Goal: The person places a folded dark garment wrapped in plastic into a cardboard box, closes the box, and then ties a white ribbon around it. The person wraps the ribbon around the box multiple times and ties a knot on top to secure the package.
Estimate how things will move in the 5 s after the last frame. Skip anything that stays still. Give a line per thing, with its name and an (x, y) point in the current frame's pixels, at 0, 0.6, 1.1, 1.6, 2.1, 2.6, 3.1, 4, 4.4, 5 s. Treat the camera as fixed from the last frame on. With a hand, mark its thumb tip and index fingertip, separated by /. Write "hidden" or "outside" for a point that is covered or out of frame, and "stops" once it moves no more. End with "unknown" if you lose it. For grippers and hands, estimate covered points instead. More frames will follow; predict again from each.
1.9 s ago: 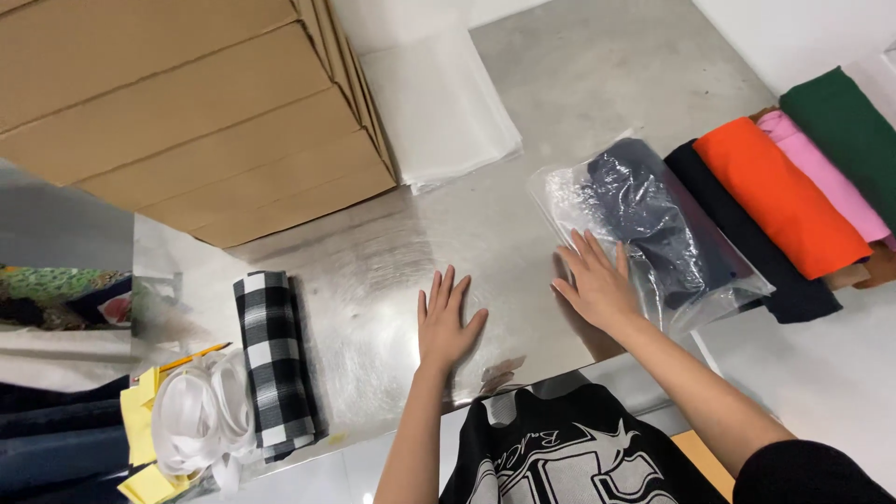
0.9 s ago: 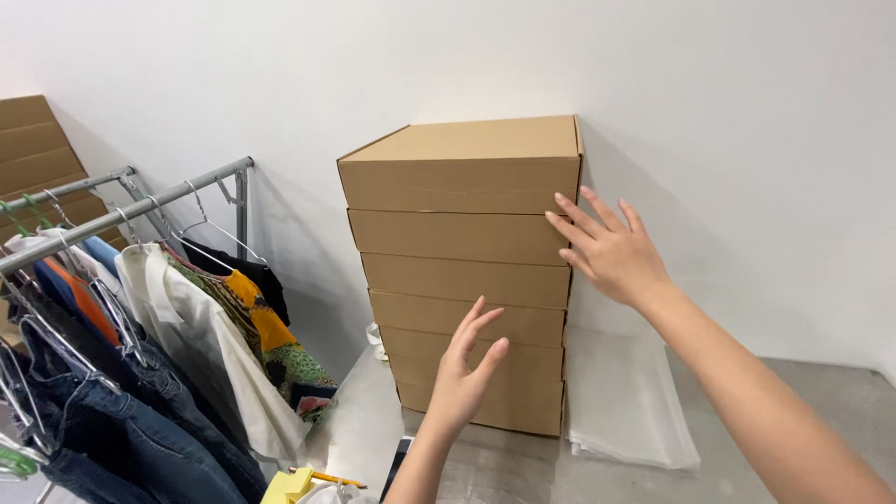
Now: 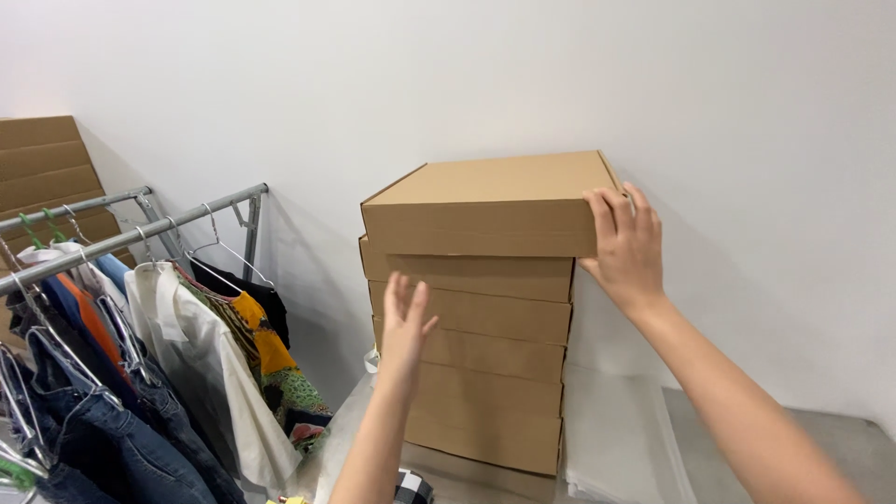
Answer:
brown cardboard mailer box: (490, 203) (562, 264) (604, 400) outside outside outside outside outside outside (501, 503)
left hand: (426, 281)/(397, 271) (436, 322)/(400, 332) outside outside outside outside outside outside outside outside
right hand: (584, 256)/(589, 195) (669, 425)/(758, 341) outside outside outside outside outside (669, 448)/(716, 410) (647, 482)/(679, 435) outside

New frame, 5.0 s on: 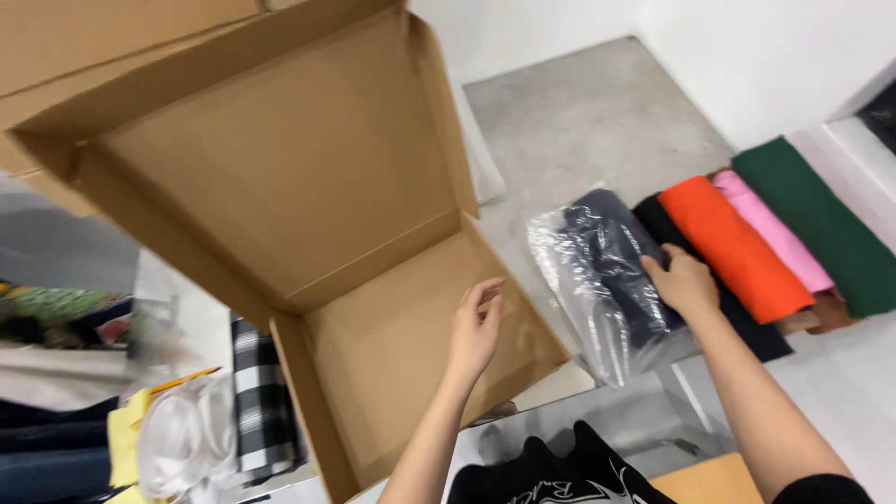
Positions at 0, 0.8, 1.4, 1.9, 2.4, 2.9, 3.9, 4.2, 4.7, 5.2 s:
dark rolled garment in clear plastic bag: (619, 273) (610, 268) (602, 272) (607, 278) (607, 290) (608, 288) (599, 293) (599, 285) (557, 260) (422, 330)
left hand: (495, 299)/(502, 281) (623, 295)/(610, 273) (589, 281)/(579, 259) (583, 174)/(561, 185) (615, 193)/(578, 203) (609, 197)/(572, 190) (608, 203)/(582, 211) (595, 194)/(574, 203) (483, 212)/(464, 243) (323, 366)/(319, 372)
right hand: (642, 258)/(663, 249) (609, 279)/(644, 273) (632, 267)/(661, 244) (723, 307)/(680, 333) (673, 302)/(686, 336) (675, 299)/(720, 333) (688, 286)/(722, 335) (682, 287)/(732, 306) (658, 233)/(680, 212) (435, 300)/(446, 250)

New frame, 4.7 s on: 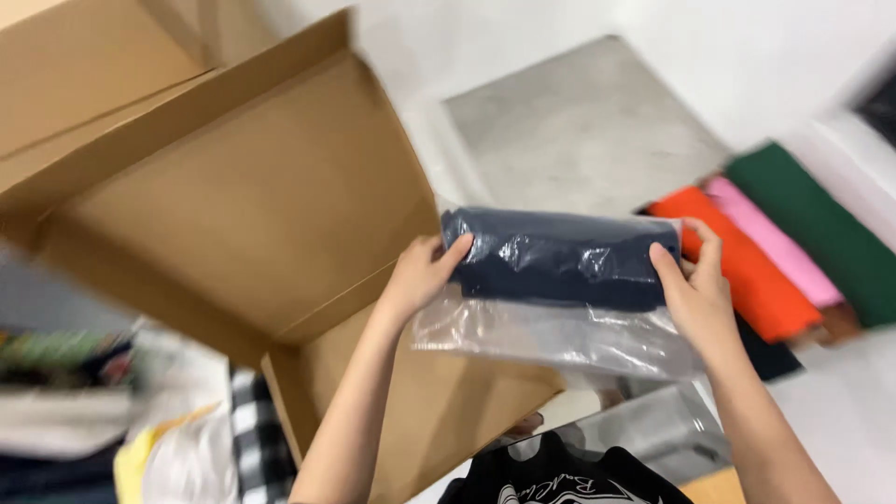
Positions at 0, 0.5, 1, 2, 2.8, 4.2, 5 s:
brown cardboard mailer box: (336, 301) (336, 301) (336, 301) (401, 285) (442, 314) (444, 320) (461, 343)
dark rolled garment in clear plastic bag: (560, 269) (431, 340) (442, 329) (450, 335) (450, 335) hidden hidden
left hand: (469, 238)/(454, 269) (318, 399)/(318, 402) (348, 371)/(336, 374) (303, 486)/(292, 455) outside outside/(331, 497) outside/(330, 502)
right hand: (656, 251)/(680, 226) (425, 330)/(436, 275) (443, 325)/(455, 275) (423, 231)/(429, 186) (577, 386)/(565, 368) (560, 380)/(565, 347) (557, 392)/(548, 377)

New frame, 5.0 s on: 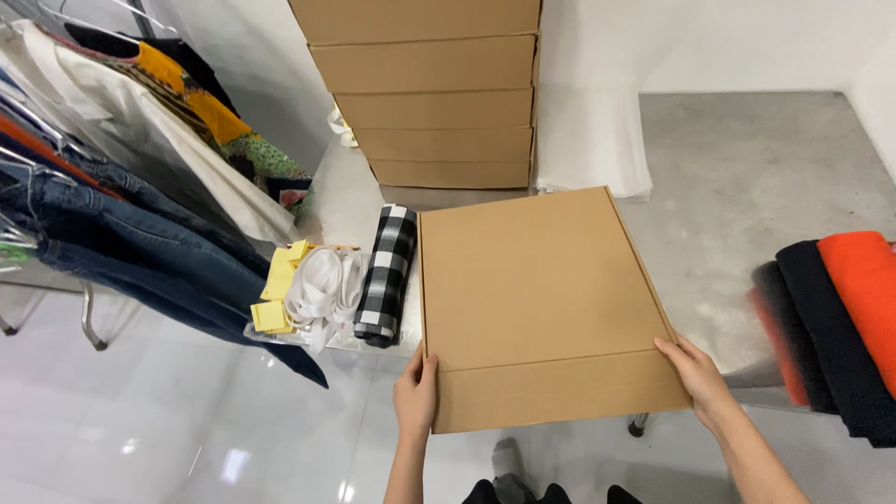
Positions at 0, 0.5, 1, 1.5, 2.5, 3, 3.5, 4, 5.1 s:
brown cardboard mailer box: (543, 308) (541, 276) (536, 203) (537, 167) (531, 160) (528, 167) (532, 257) (529, 268) (540, 271)
left hand: (430, 358)/(427, 342) (397, 285)/(402, 282) (346, 200)/(387, 188) (401, 183)/(384, 154) (353, 124)/(383, 116) (396, 168)/(380, 146) (374, 234)/(398, 246) (435, 300)/(411, 284) (346, 266)/(340, 258)
right hand: (657, 342)/(648, 332) (689, 277)/(674, 258) (739, 174)/(680, 180) (646, 187)/(665, 154) (630, 166)/(682, 98) (651, 157)/(672, 143) (697, 226)/(658, 234) (569, 295)/(584, 283) (453, 348)/(437, 299)

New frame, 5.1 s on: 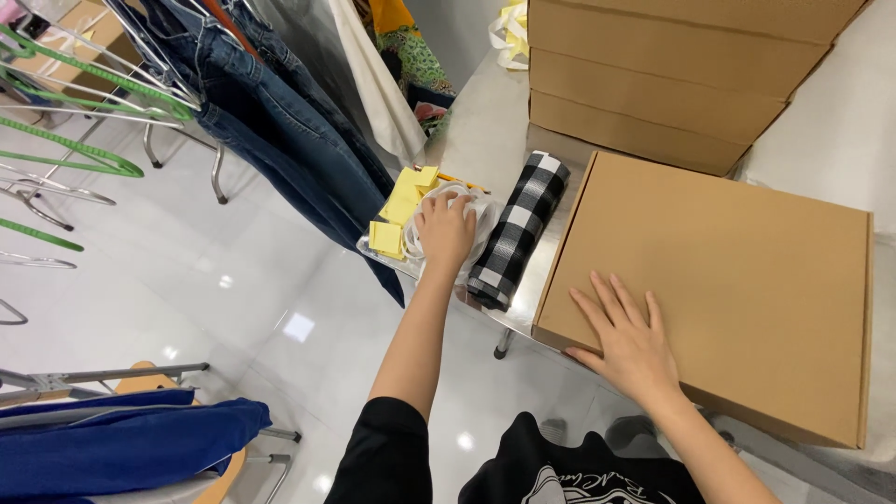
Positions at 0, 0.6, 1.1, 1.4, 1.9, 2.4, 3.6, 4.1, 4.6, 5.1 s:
white ribbon: (437, 224) (432, 212) (385, 424) outside outside outside outside outside outside outside
left hand: (472, 214)/(468, 203) (433, 192)/(432, 204) (366, 301)/(379, 290) (388, 491)/(409, 481) outside outside outside outside outside outside
right hand: (570, 350)/(572, 290) (570, 353)/(579, 294) (529, 389)/(538, 337) (489, 500)/(457, 488) outside outside outside outside outside outside

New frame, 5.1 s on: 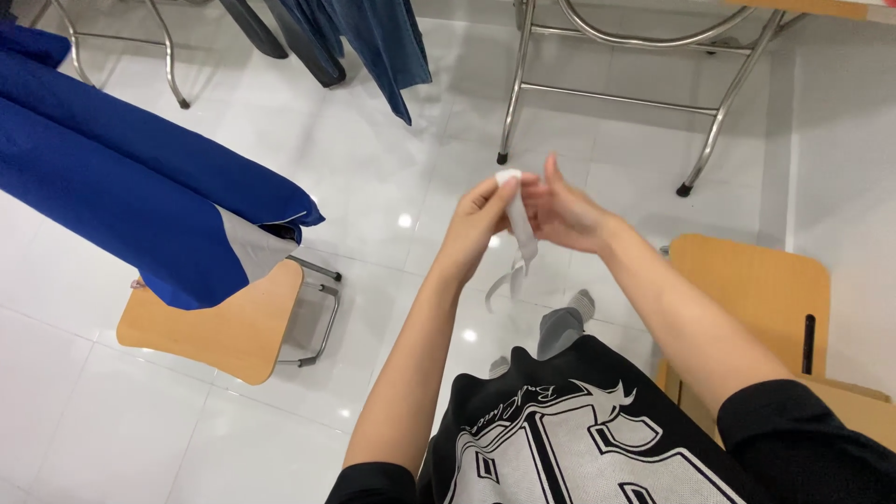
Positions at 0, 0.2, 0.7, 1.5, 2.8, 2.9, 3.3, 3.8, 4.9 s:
white ribbon: (518, 224) (489, 215) (542, 205) (535, 156) (515, 162) (513, 161) (540, 157) (657, 51) outside
left hand: (517, 180)/(529, 173) (442, 155)/(459, 139) (521, 276)/(514, 262) (549, 144)/(557, 147) (496, 162)/(492, 181) (484, 163)/(479, 180) (489, 164)/(483, 179) (567, 54)/(559, 70) outside
right hand: (553, 155)/(498, 190) (507, 239)/(493, 259) (560, 149)/(546, 125) (554, 109)/(520, 141) (526, 141)/(541, 152) (537, 143)/(550, 158) (595, 139)/(605, 154) (758, 34)/(759, 51) outside

